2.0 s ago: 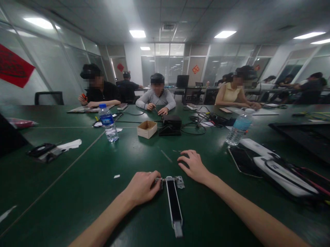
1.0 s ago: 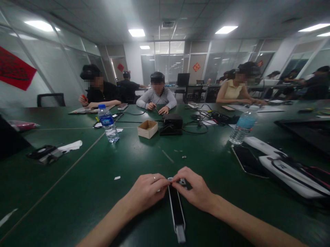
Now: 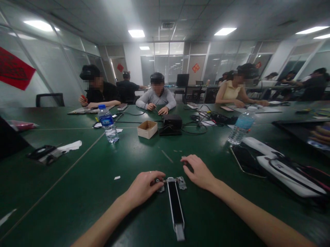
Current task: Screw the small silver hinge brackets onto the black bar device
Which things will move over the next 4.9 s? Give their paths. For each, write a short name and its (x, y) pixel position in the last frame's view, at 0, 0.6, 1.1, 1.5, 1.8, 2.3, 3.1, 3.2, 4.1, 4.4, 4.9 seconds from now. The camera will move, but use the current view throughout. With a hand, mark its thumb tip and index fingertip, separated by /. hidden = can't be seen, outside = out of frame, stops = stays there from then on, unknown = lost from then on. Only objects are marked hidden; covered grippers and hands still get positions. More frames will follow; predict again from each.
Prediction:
left hand: (162, 184)/(166, 179) (161, 184)/(161, 183) stops
right hand: (185, 167)/(181, 163) (188, 164)/(187, 164) (182, 181)/(178, 179) (183, 182)/(180, 180) (182, 181)/(180, 180) (182, 182)/(181, 181) (181, 180)/(180, 181) (182, 180)/(180, 180) (181, 180)/(180, 182) (183, 175)/(182, 174) (181, 181)/(180, 180)

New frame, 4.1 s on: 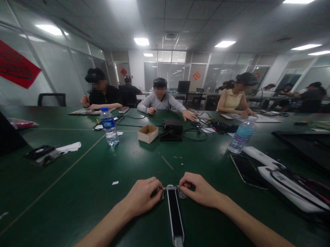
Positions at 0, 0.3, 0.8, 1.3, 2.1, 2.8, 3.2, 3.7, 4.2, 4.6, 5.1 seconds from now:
left hand: (160, 191)/(161, 192) (160, 191)/(161, 193) (160, 191)/(161, 193) (161, 191)/(161, 193) (158, 187)/(162, 187) (173, 194)/(172, 192) (161, 189)/(161, 188) (163, 190)/(163, 190) stops
right hand: (181, 189)/(180, 190) (184, 183)/(182, 182) (181, 189)/(180, 188) (181, 188)/(180, 186) (187, 170)/(184, 166) (176, 195)/(169, 193) (182, 187)/(181, 187) (181, 190)/(180, 189) stops

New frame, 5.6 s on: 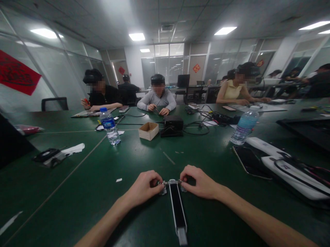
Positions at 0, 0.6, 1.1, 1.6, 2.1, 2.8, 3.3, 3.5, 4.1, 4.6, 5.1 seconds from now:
small silver hinge bracket: (184, 187) (184, 187) (184, 188) (184, 188) (183, 187) (183, 187) (183, 187) (183, 187) (183, 185) (183, 186) (182, 180)
right hand: (183, 184)/(182, 183) (183, 184)/(182, 183) (183, 184)/(182, 183) (183, 184)/(182, 183) (183, 184)/(182, 183) (182, 184)/(182, 183) (183, 184)/(181, 183) (183, 184)/(181, 183) (185, 184)/(182, 181) (185, 184)/(183, 182) (172, 225)/(172, 216)

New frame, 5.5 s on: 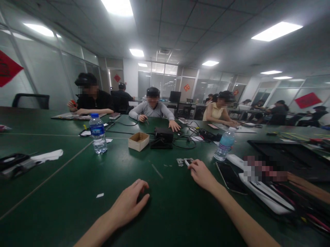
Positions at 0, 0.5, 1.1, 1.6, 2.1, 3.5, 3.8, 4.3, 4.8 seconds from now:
black bar device with silver frame: (190, 165) (205, 154) hidden hidden hidden hidden hidden hidden hidden
small silver hinge bracket: (180, 162) (196, 155) (197, 152) (197, 152) (198, 152) (197, 153) (197, 152) (198, 153) (195, 154)
left hand: (147, 194)/(148, 191) (148, 196)/(149, 192) (147, 198)/(149, 193) (147, 199)/(150, 194) (147, 200)/(150, 195) (147, 200)/(150, 196) stops
right hand: (192, 169)/(188, 169) (202, 158)/(199, 152) (202, 156)/(197, 150) (202, 154)/(198, 150) (202, 154)/(199, 148) (202, 155)/(198, 150) (201, 155)/(196, 149) (202, 156)/(200, 147) (200, 158)/(195, 150)

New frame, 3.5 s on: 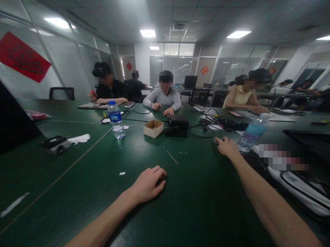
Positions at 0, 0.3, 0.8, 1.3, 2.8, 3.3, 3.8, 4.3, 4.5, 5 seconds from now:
right hand: (220, 144)/(216, 138) (220, 144)/(214, 138) (220, 145)/(219, 136) (218, 147)/(212, 139) (218, 141)/(227, 141) (218, 140)/(226, 141) unknown

